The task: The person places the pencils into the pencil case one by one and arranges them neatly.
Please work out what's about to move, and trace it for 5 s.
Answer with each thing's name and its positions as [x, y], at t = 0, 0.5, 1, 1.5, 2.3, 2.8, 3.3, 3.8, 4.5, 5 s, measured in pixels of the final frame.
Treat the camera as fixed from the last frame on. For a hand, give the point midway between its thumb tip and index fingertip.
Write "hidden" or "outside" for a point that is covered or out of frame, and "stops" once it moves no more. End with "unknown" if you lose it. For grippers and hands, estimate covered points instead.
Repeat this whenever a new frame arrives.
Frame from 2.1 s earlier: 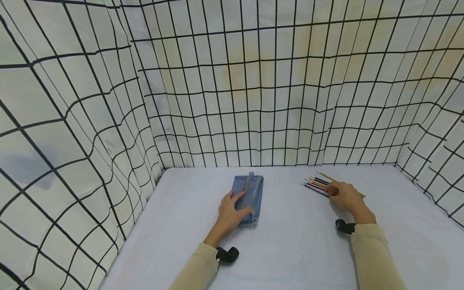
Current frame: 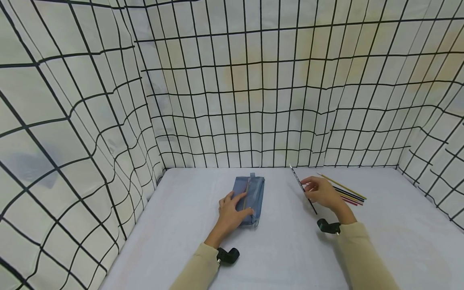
dark purple pencil: [304, 189] [294, 192] [282, 199] [270, 205] [259, 196] [255, 197] [250, 198] [248, 199] hidden hidden
right hand: [293, 188] [283, 191] [272, 196] [261, 202] [251, 195] [250, 194] [247, 194] [246, 195] [275, 188] [302, 182]

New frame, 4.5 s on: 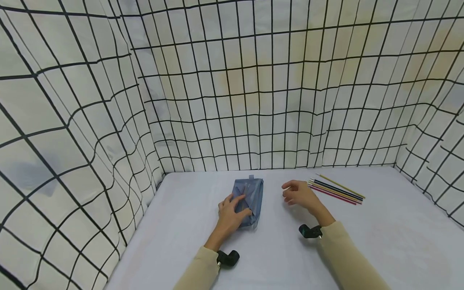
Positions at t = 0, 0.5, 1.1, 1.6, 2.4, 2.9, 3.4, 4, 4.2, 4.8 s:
red pencil: [331, 194] [331, 194] [331, 194] [331, 194] [326, 195] [323, 191] [316, 190] [306, 189] [302, 190] [293, 193]
right hand: [274, 190] [300, 183] [319, 188] [320, 194] [317, 195] [311, 191] [304, 188] [295, 187] [292, 187] [283, 190]

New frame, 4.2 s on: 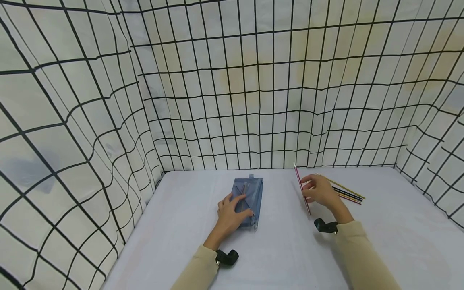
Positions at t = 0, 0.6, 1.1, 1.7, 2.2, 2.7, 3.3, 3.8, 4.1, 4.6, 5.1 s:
red pencil: [302, 190] [293, 193] [284, 198] [274, 205] [265, 206] [258, 199] [252, 198] [249, 199] stops
right hand: [292, 186] [283, 190] [275, 194] [264, 202] [255, 202] [250, 196] [247, 195] [245, 196] [244, 198] [250, 201] [270, 194]

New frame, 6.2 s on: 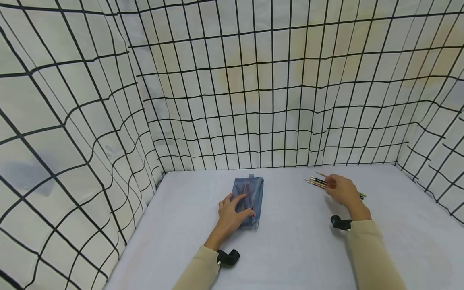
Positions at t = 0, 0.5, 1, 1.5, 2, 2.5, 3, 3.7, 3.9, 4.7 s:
coral orange pencil: [336, 192] [336, 192] [336, 192] [334, 196] [331, 194] [323, 191] [312, 190] [286, 197] [281, 199] [267, 197]
right hand: [316, 185] [321, 189] [322, 192] [322, 194] [317, 191] [309, 186] [300, 183] [277, 189] [272, 191] [261, 189]

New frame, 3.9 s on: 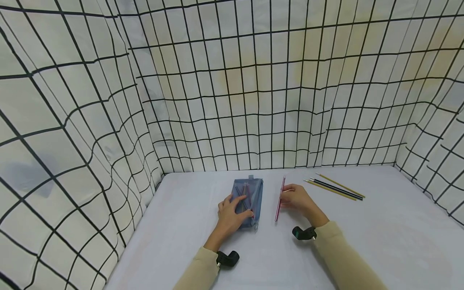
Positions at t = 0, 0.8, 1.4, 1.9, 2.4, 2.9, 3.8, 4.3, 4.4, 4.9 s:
coral orange pencil: [280, 200] [266, 198] [264, 198] [261, 200] [255, 203] hidden hidden hidden hidden hidden
right hand: [271, 192] [260, 190] [258, 192] [254, 194] [247, 199] [248, 199] [290, 185] [309, 186] [311, 186] [317, 188]

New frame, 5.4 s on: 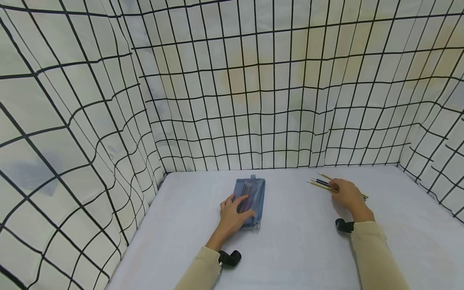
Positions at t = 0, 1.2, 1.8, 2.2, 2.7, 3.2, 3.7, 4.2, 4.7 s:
yellow pencil: [332, 190] [330, 195] [329, 194] [327, 190] [324, 187] [318, 187] [311, 189] [301, 192] [293, 200]
right hand: [321, 189] [319, 191] [317, 190] [314, 188] [311, 185] [305, 182] [299, 183] [290, 187] [281, 192]

